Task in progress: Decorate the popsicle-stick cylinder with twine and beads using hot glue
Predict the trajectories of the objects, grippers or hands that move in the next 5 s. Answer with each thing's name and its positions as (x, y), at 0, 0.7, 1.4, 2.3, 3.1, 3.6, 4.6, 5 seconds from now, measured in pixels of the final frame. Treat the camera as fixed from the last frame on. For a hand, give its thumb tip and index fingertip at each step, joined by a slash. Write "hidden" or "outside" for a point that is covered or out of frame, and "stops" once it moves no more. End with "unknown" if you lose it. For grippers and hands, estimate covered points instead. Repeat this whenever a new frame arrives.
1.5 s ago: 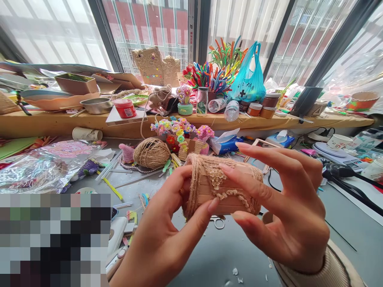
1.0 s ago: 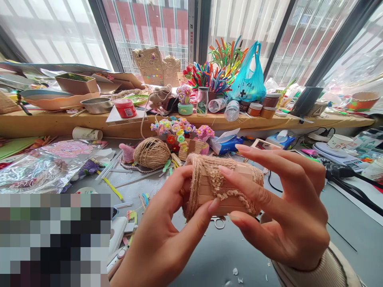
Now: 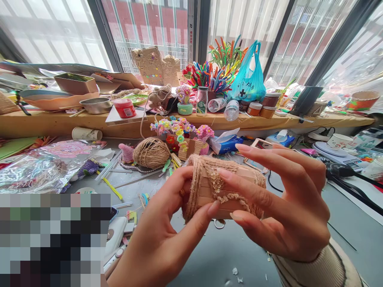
twine-decorated popsicle-stick cylinder: (223, 188) (226, 190) (214, 174) (218, 156) (221, 150) (213, 157) (158, 150) (165, 150)
left hand: (219, 200)/(215, 174) (219, 203)/(219, 179) (198, 188)/(198, 169) (167, 184)/(164, 159) (146, 163)/(133, 152) (167, 167)/(172, 153) (133, 141)/(148, 150) (136, 144)/(146, 140)
right hand: (238, 207)/(222, 178) (242, 214)/(228, 177) (225, 230)/(235, 145) (222, 183)/(238, 140) (221, 176)/(240, 137) (217, 183)/(230, 142) (218, 200)/(214, 194) (211, 233)/(209, 234)

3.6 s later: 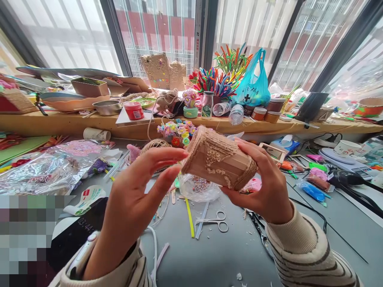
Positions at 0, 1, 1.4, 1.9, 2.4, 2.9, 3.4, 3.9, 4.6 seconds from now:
twine-decorated popsicle-stick cylinder: (220, 159) (169, 150) (174, 151) (175, 151) (175, 152) (188, 159) (210, 175) (222, 187) (220, 188)
left hand: (178, 166)/(183, 153) (146, 142)/(160, 150) (148, 144)/(157, 141) unknown
right hand: (223, 185)/(237, 145) (222, 202)/(219, 196) (215, 236)/(213, 236) (214, 237)/(211, 239) (214, 234)/(211, 236) (238, 196)/(233, 195) (239, 174)/(236, 173) (241, 182)/(236, 180) (241, 182)/(234, 181)

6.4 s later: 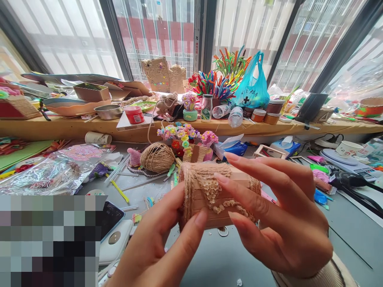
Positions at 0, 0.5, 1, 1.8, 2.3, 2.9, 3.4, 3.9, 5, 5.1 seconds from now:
twine-decorated popsicle-stick cylinder: (219, 195) (219, 195) (218, 196) (208, 188) (207, 186) stops
right hand: (238, 207)/(222, 183) (245, 205)/(226, 182) (242, 205)/(223, 185) (241, 186)/(234, 183) (238, 185)/(231, 182) (235, 183)/(229, 180) (233, 183)/(227, 180) stops

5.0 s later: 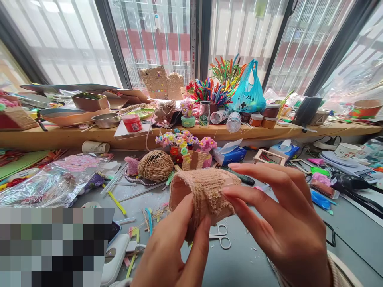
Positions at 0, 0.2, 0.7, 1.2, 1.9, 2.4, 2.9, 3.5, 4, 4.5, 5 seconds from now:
twine-decorated popsicle-stick cylinder: (204, 199) (204, 198) (193, 189) (197, 188) (199, 191) (198, 191) (197, 191) (198, 192) (198, 192) (186, 182) (163, 175)
left hand: (204, 218)/(211, 204) (205, 216)/(213, 208) (199, 197)/(202, 191) (197, 195)/(200, 174) (195, 206)/(197, 177) (197, 204)/(198, 175) (197, 202)/(200, 173) (197, 205)/(201, 176) (198, 204)/(201, 177) (186, 187)/(191, 170) (164, 175)/(171, 160)
right hand: (236, 190)/(227, 189) (235, 192)/(227, 187) (232, 188)/(225, 187) (230, 189)/(222, 186) (230, 193)/(222, 193) (232, 193)/(220, 187) (230, 195)/(220, 191) (229, 193)/(222, 192) (226, 193)/(220, 192) (237, 185)/(231, 185) (216, 249)/(214, 254)

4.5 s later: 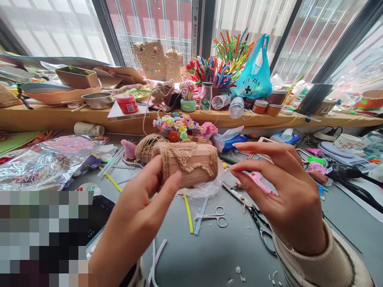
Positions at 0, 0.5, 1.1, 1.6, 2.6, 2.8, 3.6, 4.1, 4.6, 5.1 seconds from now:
twine-decorated popsicle-stick cylinder: (187, 164) (162, 156) (167, 156) (173, 158) (183, 159) (199, 162) (209, 172) stops
pink hot glue gun: (259, 181) (259, 181) (259, 181) (255, 183) (254, 131) (285, 125) (316, 133) (315, 132) (311, 132) (309, 132)
left hand: (187, 170)/(191, 152) (162, 156)/(169, 141) (169, 161)/(172, 140) (170, 160)/(173, 138) (183, 174)/(185, 151) (196, 183)/(200, 148) (196, 203)/(202, 157) (197, 197)/(201, 155) (201, 197)/(202, 160) (203, 196)/(205, 146)
right hand: (241, 169)/(235, 169) (213, 229)/(211, 233) (238, 200)/(235, 199) (253, 189)/(263, 191) (246, 144)/(255, 148) (267, 144)/(279, 146) (281, 150)/(316, 174) (281, 151)/(318, 175) (280, 152)/(315, 173) (278, 152)/(314, 172)

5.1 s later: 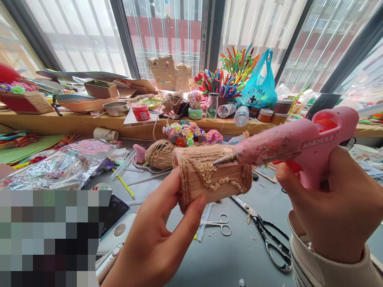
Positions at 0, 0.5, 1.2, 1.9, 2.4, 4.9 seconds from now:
twine-decorated popsicle-stick cylinder: (213, 175) (213, 175) (208, 172) (204, 172) (201, 174) hidden
pink hot glue gun: (300, 142) (301, 142) (304, 144) (306, 148) (303, 155) (254, 195)
left hand: (207, 196)/(210, 151) (206, 197)/(213, 156) (205, 193)/(209, 168) (202, 191)/(204, 177) (205, 188)/(205, 190) unknown
right hand: (278, 159)/(312, 179) (276, 161)/(311, 184) (277, 158)/(310, 182) (275, 161)/(302, 163) (273, 164)/(294, 143) (215, 235)/(212, 235)

